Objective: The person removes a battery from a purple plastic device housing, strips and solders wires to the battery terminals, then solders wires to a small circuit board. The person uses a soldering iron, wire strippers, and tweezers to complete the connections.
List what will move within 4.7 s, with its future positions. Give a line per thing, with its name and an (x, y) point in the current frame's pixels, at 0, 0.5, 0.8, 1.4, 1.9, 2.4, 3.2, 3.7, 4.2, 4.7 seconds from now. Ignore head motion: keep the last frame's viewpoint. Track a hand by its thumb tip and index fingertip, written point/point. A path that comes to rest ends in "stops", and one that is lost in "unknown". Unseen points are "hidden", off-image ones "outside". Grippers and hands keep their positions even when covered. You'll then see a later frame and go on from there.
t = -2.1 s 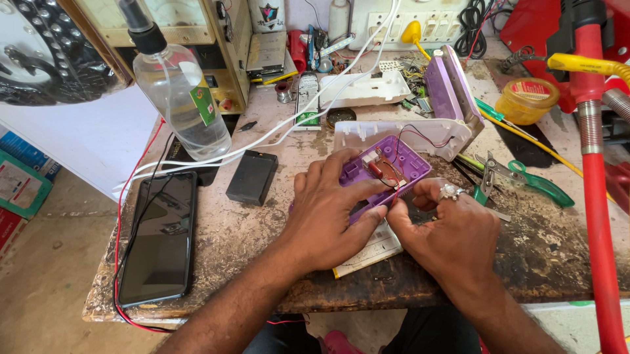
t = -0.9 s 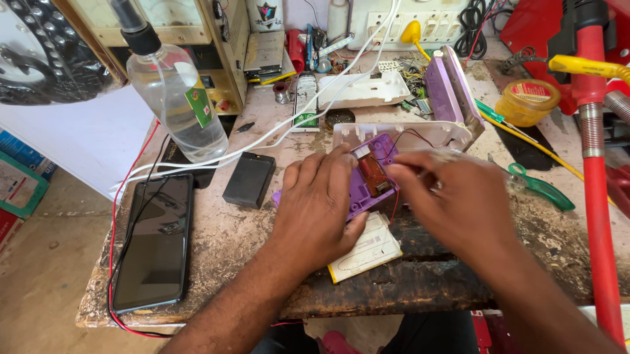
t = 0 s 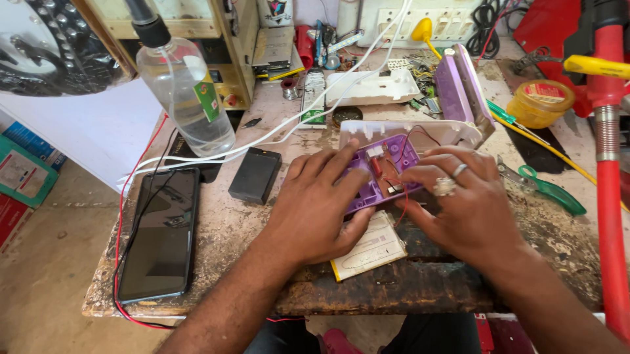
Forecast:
purple plastic housing shell: (366, 179) (362, 184) (364, 187) (362, 187) (356, 169) (352, 167) (360, 174) (365, 168) stops
brown and green circuit board: (384, 171) (382, 176) (383, 179) (383, 182) (379, 167) (381, 158) (380, 158) (382, 154) (384, 158) (389, 155)
left hand: (366, 214)/(363, 171) (367, 213)/(361, 185) (366, 214)/(364, 190) (365, 218)/(368, 186) (359, 209)/(357, 182) (353, 194)/(349, 184) (351, 177)/(353, 135) (348, 161)/(367, 130) (355, 164)/(367, 129) (368, 163)/(365, 122)
right hand: (402, 205)/(406, 175) (406, 199)/(410, 184) (404, 203)/(411, 188) (402, 205)/(405, 185) (399, 166)/(401, 168) (379, 177)/(393, 165) (381, 179)/(390, 166) (379, 175)/(401, 156) (376, 178)/(393, 160) (385, 176)/(408, 166)

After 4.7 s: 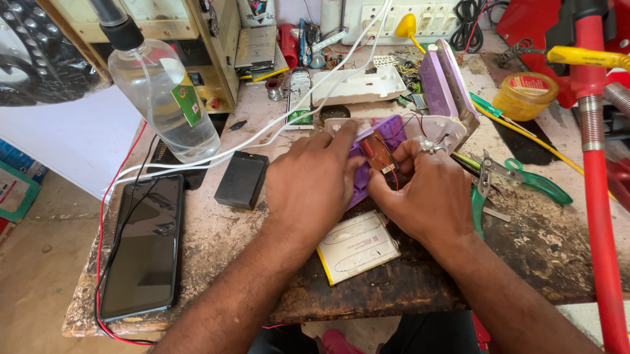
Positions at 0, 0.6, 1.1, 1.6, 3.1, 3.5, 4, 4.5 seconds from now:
purple plastic housing shell: (358, 169) (356, 165) (355, 166) (353, 165) (359, 163) (359, 164) (355, 156) (354, 159)
brown and green circuit board: (378, 153) (377, 155) (372, 153) (371, 153) (372, 155) (373, 158) (372, 159) (374, 167)
left hand: (357, 162)/(352, 120) (338, 159)/(348, 126) (338, 159)/(342, 130) (335, 160)/(338, 130) (348, 166)/(346, 129) (350, 174)/(346, 128) (337, 147)/(351, 125) (341, 147)/(351, 122)
right hand: (375, 175)/(398, 163) (370, 180)/(396, 165) (369, 178)/(389, 165) (364, 178)/(388, 164) (364, 181)/(391, 170) (364, 183)/(391, 172) (363, 185)/(390, 177) (371, 189)/(398, 191)

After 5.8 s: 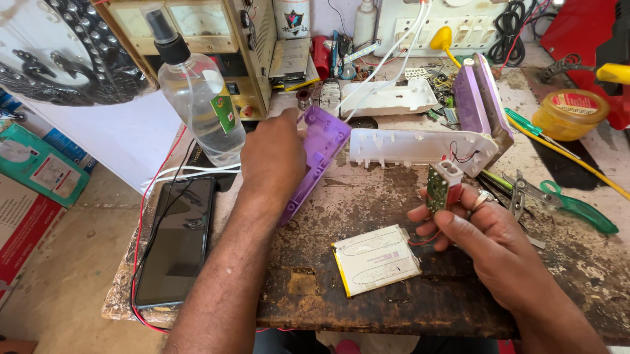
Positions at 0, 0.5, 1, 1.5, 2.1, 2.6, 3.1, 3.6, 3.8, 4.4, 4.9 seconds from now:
purple plastic housing shell: (313, 159) (309, 177) stops
brown and green circuit board: (441, 188) (444, 183) (430, 180) (415, 198) (404, 162) (420, 167) (424, 158) (420, 158) (424, 160) (427, 154) (413, 163)
left hand: (298, 135)/(292, 118) (437, 178)/(444, 142) (415, 170)/(436, 133) (419, 170)/(431, 144) (409, 163)/(409, 106) (422, 179)/(428, 139) (414, 168)/(420, 131) (405, 160)/(410, 125) (413, 161)/(415, 122) (422, 169)/(421, 154) (409, 161)/(408, 159)
right hand: (443, 215)/(424, 210) (448, 205)/(419, 203) (444, 213)/(432, 201) (441, 210)/(438, 195) (458, 203)/(462, 192) (431, 193)/(436, 193) (423, 206)/(421, 199) (449, 185)/(464, 169) (436, 173)/(439, 152) (438, 180)/(447, 170) (449, 171)/(441, 153)

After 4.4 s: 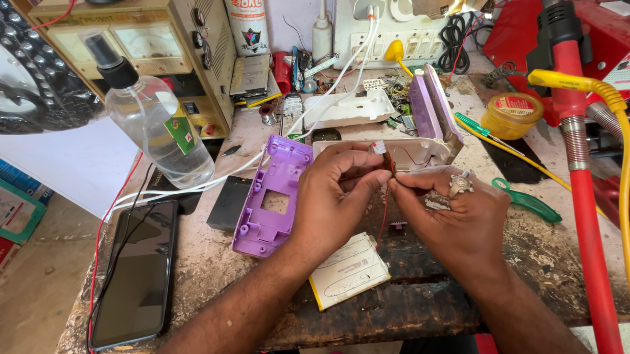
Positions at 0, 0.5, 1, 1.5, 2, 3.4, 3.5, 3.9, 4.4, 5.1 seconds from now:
brown and green circuit board: (386, 161) (375, 171) (364, 169) stops
yellow soldering iron: (558, 80) (558, 80) (558, 80) (558, 80) (560, 82) (530, 202) (530, 201) (521, 202) (518, 194) (513, 191)
left hand: (383, 176)/(381, 161) (371, 169)/(370, 167) (356, 167)/(357, 164) (354, 172)/(359, 160) (365, 164)/(366, 169) (356, 159)/(365, 162) (357, 155)/(364, 160) stops
right hand: (398, 186)/(405, 176) (408, 176)/(399, 160) (396, 199)/(394, 188) (418, 193)/(423, 191) (539, 86)/(579, 78) (560, 215)/(558, 210) (561, 216)/(557, 209) (545, 214)/(548, 210) (552, 204)/(544, 202) (544, 193)/(536, 199)

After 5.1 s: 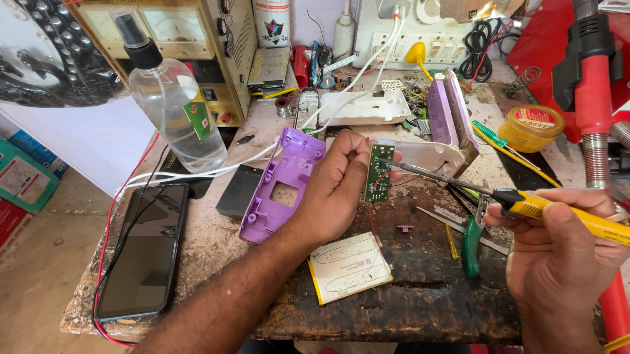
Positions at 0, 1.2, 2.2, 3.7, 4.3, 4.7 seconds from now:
brown and green circuit board: (379, 172) (354, 192) stops
yellow soldering iron: (527, 205) (575, 190) (588, 206) hidden (343, 37) (383, 16)
short thin black wire: hidden (292, 109) hidden hidden hidden (285, 67)
left hand: (367, 153)/(375, 157) (306, 104)/(304, 104) (312, 22)/(295, 16) (314, 14)/(319, 11) (300, 64)/(307, 59) (259, 44)/(268, 39)
right hand: (558, 209)/(549, 215) (604, 238)/(588, 222) (602, 226)/(597, 216) unknown

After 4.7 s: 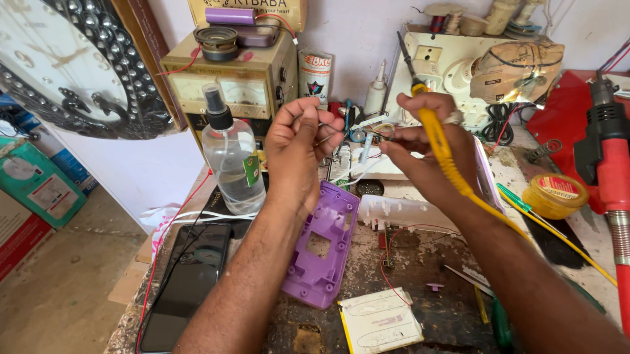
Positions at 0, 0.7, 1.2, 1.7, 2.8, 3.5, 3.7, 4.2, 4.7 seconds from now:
yellow soldering iron: (423, 98) (436, 94) (428, 98) (437, 106) (558, 176) (506, 171) (506, 171) (509, 159) (504, 160)
small green circuit board: (382, 141) (395, 133) (392, 140) (394, 139) (384, 140) stops
short thin black wire: (330, 129) (378, 149) (373, 150) hidden (372, 150) hidden hidden hidden hidden
left hand: (310, 109)/(317, 105) (378, 154)/(386, 131) (380, 153)/(383, 140) (384, 158)/(385, 147) (371, 152)/(365, 150) (370, 157)/(367, 150) (368, 158)/(366, 150) stops
right hand: (386, 146)/(411, 108) (394, 148)/(402, 123) (397, 151)/(415, 110) (401, 146)/(429, 105) (591, 179)/(579, 168) (523, 174)/(538, 172) (526, 173)/(536, 169) (532, 147)/(542, 155) (522, 152)/(536, 156)

